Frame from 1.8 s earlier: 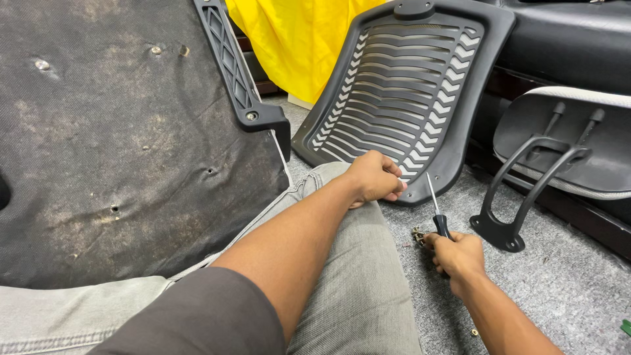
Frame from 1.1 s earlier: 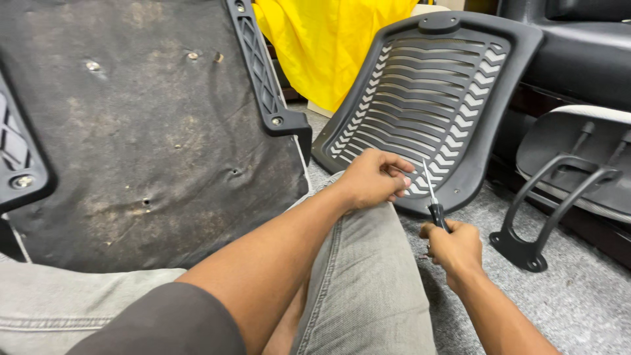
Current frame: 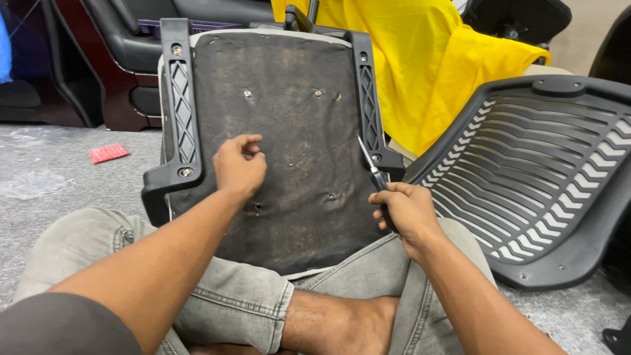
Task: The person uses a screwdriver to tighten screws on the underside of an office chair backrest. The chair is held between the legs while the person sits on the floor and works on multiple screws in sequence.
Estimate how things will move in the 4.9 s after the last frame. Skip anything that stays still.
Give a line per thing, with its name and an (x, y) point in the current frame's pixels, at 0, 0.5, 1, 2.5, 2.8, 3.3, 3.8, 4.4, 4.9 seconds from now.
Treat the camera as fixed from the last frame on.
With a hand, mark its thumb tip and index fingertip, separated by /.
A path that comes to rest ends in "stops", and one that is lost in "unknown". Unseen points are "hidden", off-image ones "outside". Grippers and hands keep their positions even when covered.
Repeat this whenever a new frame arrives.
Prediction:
black-handled screwdriver: (378, 177) (338, 174) (330, 169) (298, 151) (304, 153) (300, 166) (301, 152) (304, 151) (302, 146)
office chair seat with armrests: (274, 148) (275, 144) (268, 145) (273, 176) (275, 168) (275, 170) (271, 162) (267, 168) (257, 168)
left hand: (259, 154)/(258, 138) (208, 119)/(142, 94) (194, 125)/(174, 130) (209, 155)/(171, 162) (210, 149)/(166, 154) (205, 153)/(166, 162) (217, 147)/(149, 161) (203, 127)/(153, 121) (219, 120)/(127, 82)
right hand: (374, 196)/(373, 196) (347, 192)/(337, 182) (338, 189)/(328, 177) (305, 171)/(309, 150) (315, 175)/(317, 152) (313, 196)/(314, 173) (312, 175)/(313, 152) (317, 169)/(322, 149) (315, 164)/(321, 146)

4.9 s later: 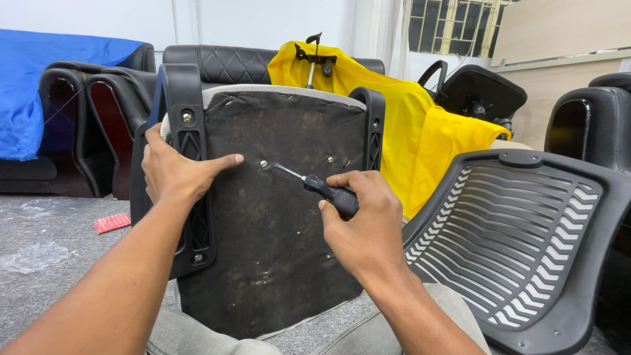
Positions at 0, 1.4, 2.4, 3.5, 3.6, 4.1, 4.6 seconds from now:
black-handled screwdriver: (315, 184) (309, 182) (301, 190) (302, 193) (306, 191) (316, 183) (322, 182)
left hand: (238, 161)/(158, 130) (246, 163)/(163, 126) (243, 164)/(163, 128) (241, 157)/(161, 123) (239, 148)/(163, 121) (217, 123)/(174, 124) (209, 124)/(182, 46)
right hand: (328, 200)/(332, 184) (313, 193)/(324, 179) (309, 216)/(310, 189) (321, 216)/(309, 200) (320, 212)/(315, 195) (326, 202)/(329, 185) (329, 193)/(338, 176)

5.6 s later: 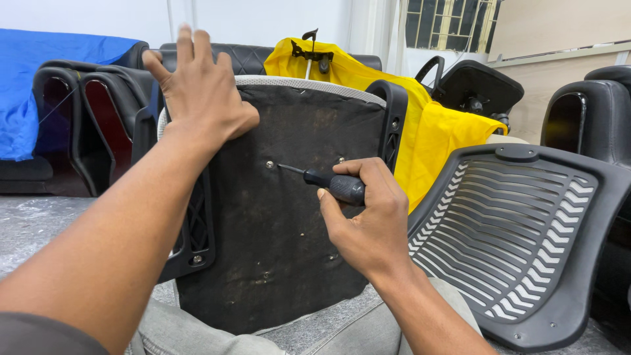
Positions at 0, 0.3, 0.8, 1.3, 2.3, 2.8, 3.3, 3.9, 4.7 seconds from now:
black-handled screwdriver: (318, 178) (314, 178) (309, 178) (305, 179) (298, 177) stops
left hand: (232, 115)/(215, 82) (248, 141)/(223, 85) (270, 173)/(226, 76) (266, 172)/(226, 76) (261, 168)/(220, 80) (258, 172)/(230, 88) (264, 179)/(236, 71) stops
right hand: (327, 189)/(340, 174) (322, 190)/(335, 175) (312, 189)/(330, 176) (305, 191)/(322, 173) (302, 196)/(309, 174) (300, 185)/(310, 168) (300, 188)/(311, 168) (324, 197)/(310, 166) (307, 193)/(306, 174)

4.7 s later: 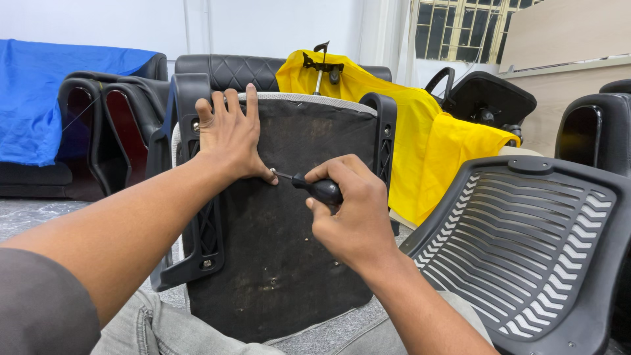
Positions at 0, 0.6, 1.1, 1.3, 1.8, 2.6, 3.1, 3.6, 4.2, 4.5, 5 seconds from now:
right hand: (315, 202)/(314, 184) (317, 198)/(309, 176) (309, 199)/(309, 181) (317, 197)/(296, 184) (322, 205)/(299, 184) (313, 195)/(324, 178) (299, 196)/(301, 181) (304, 197)/(309, 175) (304, 195)/(310, 176) (317, 204)/(302, 183) (300, 206)/(295, 186)

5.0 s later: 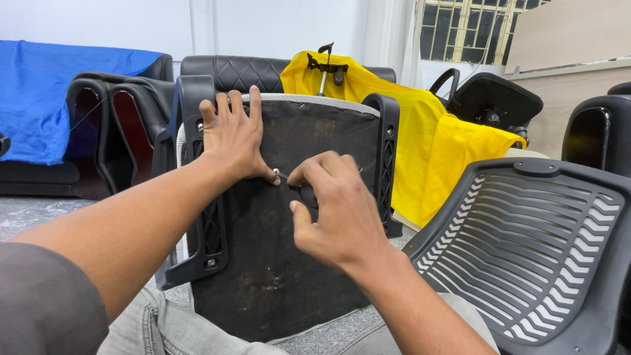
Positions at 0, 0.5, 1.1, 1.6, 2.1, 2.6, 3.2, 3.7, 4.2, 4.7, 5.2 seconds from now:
right hand: (303, 206)/(298, 186) (310, 203)/(297, 176) (300, 210)/(294, 181) (306, 200)/(298, 182) (302, 192)/(295, 176) (305, 197)/(291, 178) (311, 194)/(314, 167) (310, 200)/(304, 181) (301, 197)/(302, 174) (304, 204)/(291, 186) (307, 192)/(306, 172)

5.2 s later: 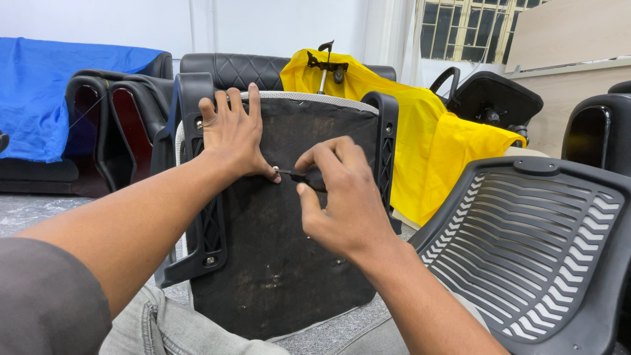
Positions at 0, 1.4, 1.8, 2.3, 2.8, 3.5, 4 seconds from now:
right hand: (308, 190)/(307, 170) (315, 197)/(297, 178) (308, 195)/(299, 183) (310, 196)/(299, 182) (307, 192)/(304, 175) (314, 197)/(301, 176) (315, 197)/(301, 184)

